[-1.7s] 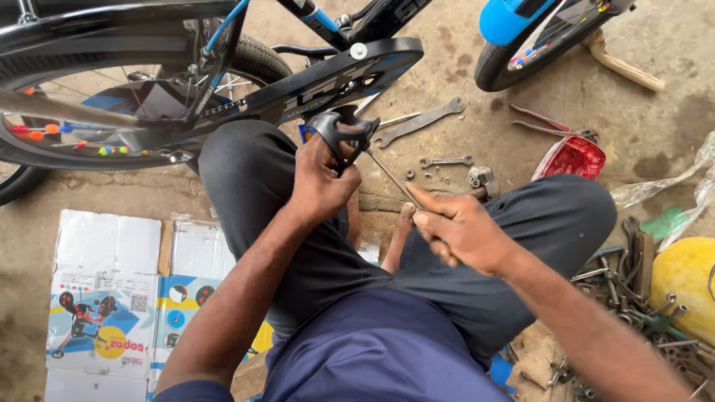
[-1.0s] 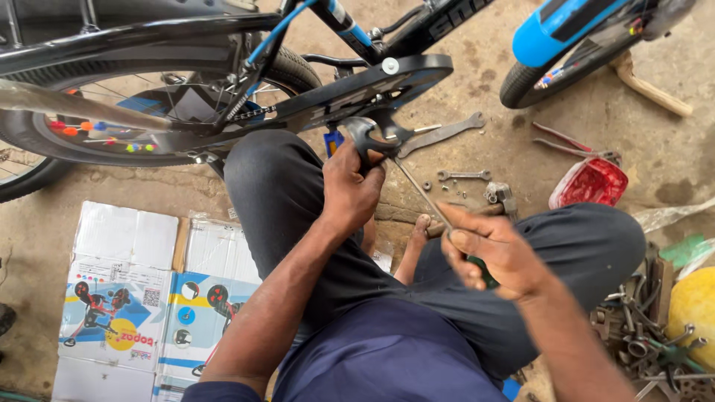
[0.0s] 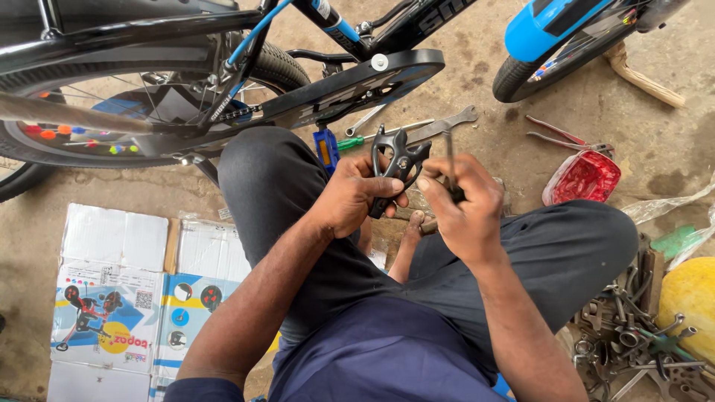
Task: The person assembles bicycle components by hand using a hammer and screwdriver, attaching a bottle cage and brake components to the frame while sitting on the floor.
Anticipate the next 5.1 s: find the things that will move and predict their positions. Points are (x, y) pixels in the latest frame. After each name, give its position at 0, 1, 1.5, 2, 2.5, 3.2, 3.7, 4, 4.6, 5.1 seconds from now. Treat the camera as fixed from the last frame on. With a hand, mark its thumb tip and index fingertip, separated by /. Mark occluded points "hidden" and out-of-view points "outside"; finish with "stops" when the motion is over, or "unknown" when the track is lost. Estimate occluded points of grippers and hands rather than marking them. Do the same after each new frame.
black plastic bottle cage: (397, 161) (392, 152) (395, 173) (397, 154) (428, 207) (445, 218) (448, 216) (447, 211) (403, 180) (410, 178)
green-handled screwdriver: (452, 173) (448, 169) (400, 215) (452, 196) (478, 185) (484, 186) (491, 192) (495, 209) (412, 269) (481, 219)
left hand: (397, 183)/(400, 176) (396, 186)/(400, 164) (404, 206)/(403, 198) (407, 191)/(409, 174) (415, 206)/(416, 208) (429, 226)/(427, 211) (417, 214)/(418, 213) (416, 213)/(420, 206) (405, 204)/(405, 203) (404, 206)/(405, 199)
right hand: (424, 179)/(430, 168) (417, 174)/(423, 178) (426, 194)/(427, 195) (428, 181)/(419, 186) (447, 211)/(431, 205) (458, 229)/(436, 197) (467, 229)/(439, 195) (456, 220)/(451, 198) (415, 218)/(418, 223) (441, 189)/(448, 183)

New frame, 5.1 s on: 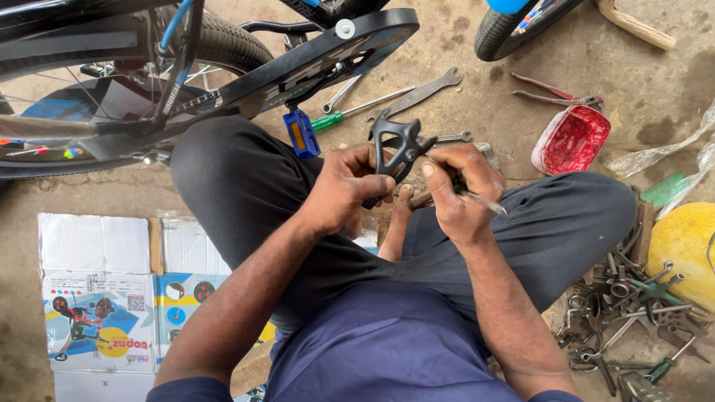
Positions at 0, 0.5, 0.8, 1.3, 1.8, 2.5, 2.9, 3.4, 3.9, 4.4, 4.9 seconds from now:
black plastic bottle cage: (398, 151) (400, 147) (396, 135) (394, 106) (385, 204) stops
green-handled screwdriver: (469, 195) (465, 194) (447, 147) (414, 170) (413, 201) stops
left hand: (390, 183)/(391, 175) (398, 190)/(406, 165) (391, 177)/(399, 157) (377, 147)/(383, 120) (398, 172)/(407, 161) (377, 133)/(379, 127) (386, 130)/(381, 122) (385, 144)/(395, 140) (397, 117)/(407, 129) (399, 116)/(406, 124) (400, 114)/(407, 123)
right hand: (428, 162)/(434, 156) (425, 165)/(433, 157) (437, 138)/(431, 138) (413, 178)/(404, 172) (431, 155)/(430, 145) (429, 163)/(428, 161) (404, 117)/(406, 107) (392, 139)/(396, 129) (407, 121)/(402, 108) (412, 122)/(412, 108) (407, 129)/(408, 121)

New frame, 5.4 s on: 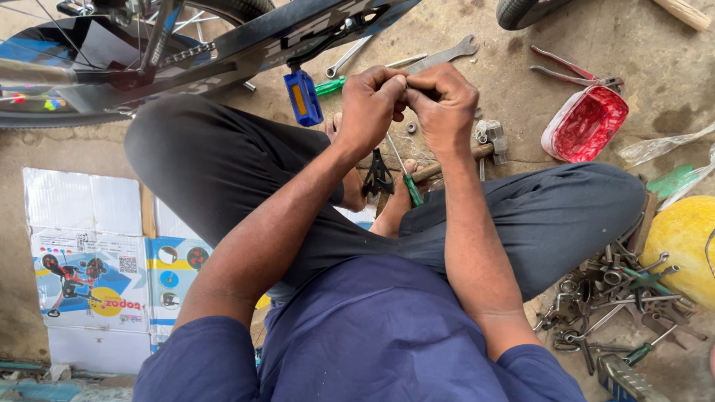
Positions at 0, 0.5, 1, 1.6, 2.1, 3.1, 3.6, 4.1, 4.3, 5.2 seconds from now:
black plastic bottle cage: (378, 175) (378, 175) (378, 176) (423, 140) (445, 102) (460, 117) (463, 118) (462, 106) outside (480, 27)
left hand: (400, 76)/(408, 78) (402, 84)/(396, 88) (413, 72)/(405, 75) (418, 112)/(426, 83) (417, 90)/(416, 78) (428, 109)/(433, 96) (431, 111)/(435, 96) (432, 100)/(435, 87) (435, 4)/outside (445, 42)/outside
right hand: (402, 86)/(406, 75) (394, 95)/(395, 98) (367, 135)/(368, 111) (425, 98)/(415, 83) (521, 111)/(533, 91) (466, 120)/(474, 111) (475, 120)/(483, 102) (470, 103)/(480, 87) outside (485, 14)/outside

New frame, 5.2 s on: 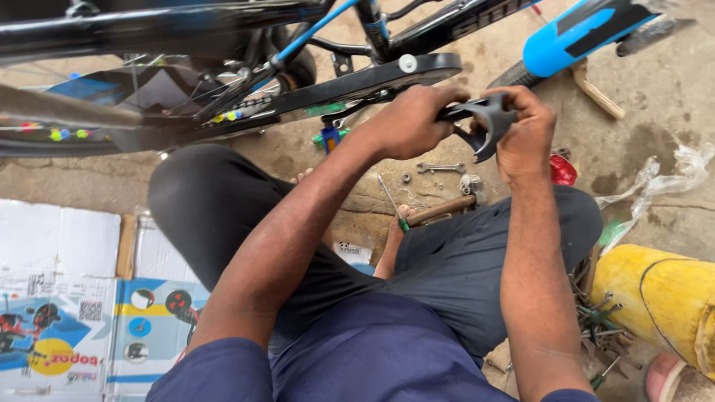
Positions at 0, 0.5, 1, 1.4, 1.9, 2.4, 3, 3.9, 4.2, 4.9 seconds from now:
black plastic bottle cage: (480, 122) (473, 126) (481, 99) (466, 111) (473, 105) (457, 94) (478, 70) (492, 99) (479, 90) (476, 94)
left hand: (449, 127)/(463, 96) (440, 133)/(435, 113) (436, 100)/(450, 85) (420, 96)/(433, 93) (425, 94)/(436, 103) (427, 84)/(439, 100) (434, 87)/(452, 96) (441, 111)/(455, 106) (436, 110)/(449, 108) (434, 112)/(444, 109)
right hand: (475, 111)/(486, 97) (479, 120)/(486, 111) (428, 191)/(425, 187) (441, 201)/(442, 199) (415, 197)/(418, 190) (439, 194)/(438, 190) (427, 194)/(435, 192) (459, 121)/(461, 125) (462, 129)/(466, 126) (449, 143)/(458, 134)

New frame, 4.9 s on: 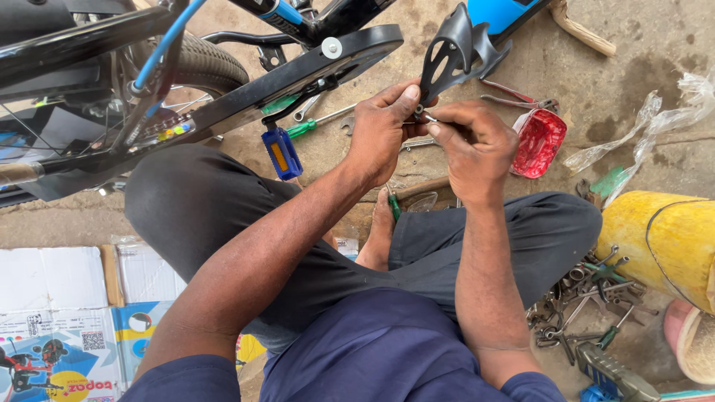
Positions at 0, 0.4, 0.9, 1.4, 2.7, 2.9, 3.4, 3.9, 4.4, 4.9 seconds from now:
black plastic bottle cage: (458, 58) (460, 67) (469, 78) (463, 73) (442, 70) (456, 56) (459, 42) (463, 40) (467, 44) (480, 64)
left hand: (411, 88)/(425, 81) (413, 93)/(427, 87) (422, 110)/(434, 97) (417, 106)/(429, 96) (414, 86)/(423, 69) (418, 84)/(428, 68) (418, 85)/(431, 70) (418, 87)/(433, 69) (422, 96)/(434, 80) (428, 106)/(442, 90)
right hand: (431, 125)/(438, 114) (422, 121)/(427, 113) (432, 111)/(438, 105) (444, 114)/(446, 102) (418, 171)/(417, 171) (409, 165)/(417, 166) (404, 139)/(402, 137) (423, 140)/(419, 124) (403, 137)/(403, 130) (402, 147)/(403, 139)

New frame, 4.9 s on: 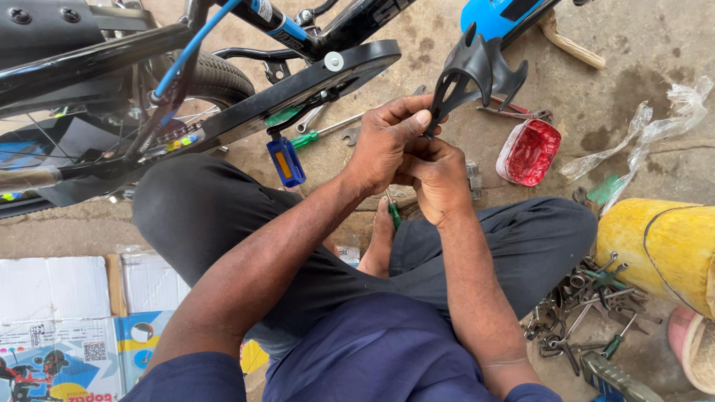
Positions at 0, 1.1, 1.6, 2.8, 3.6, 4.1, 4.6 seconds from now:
black plastic bottle cage: (474, 76) (481, 95) (478, 99) (470, 116) (431, 41) outside outside
left hand: (425, 116)/(438, 101) (429, 121)/(436, 112) (431, 128)/(437, 118) (422, 140)/(428, 131) (384, 76)/(389, 60) outside outside
right hand: (401, 156)/(402, 148) (436, 134)/(442, 122) (444, 134)/(451, 126) (434, 141)/(439, 138) (409, 99)/(413, 83) outside outside

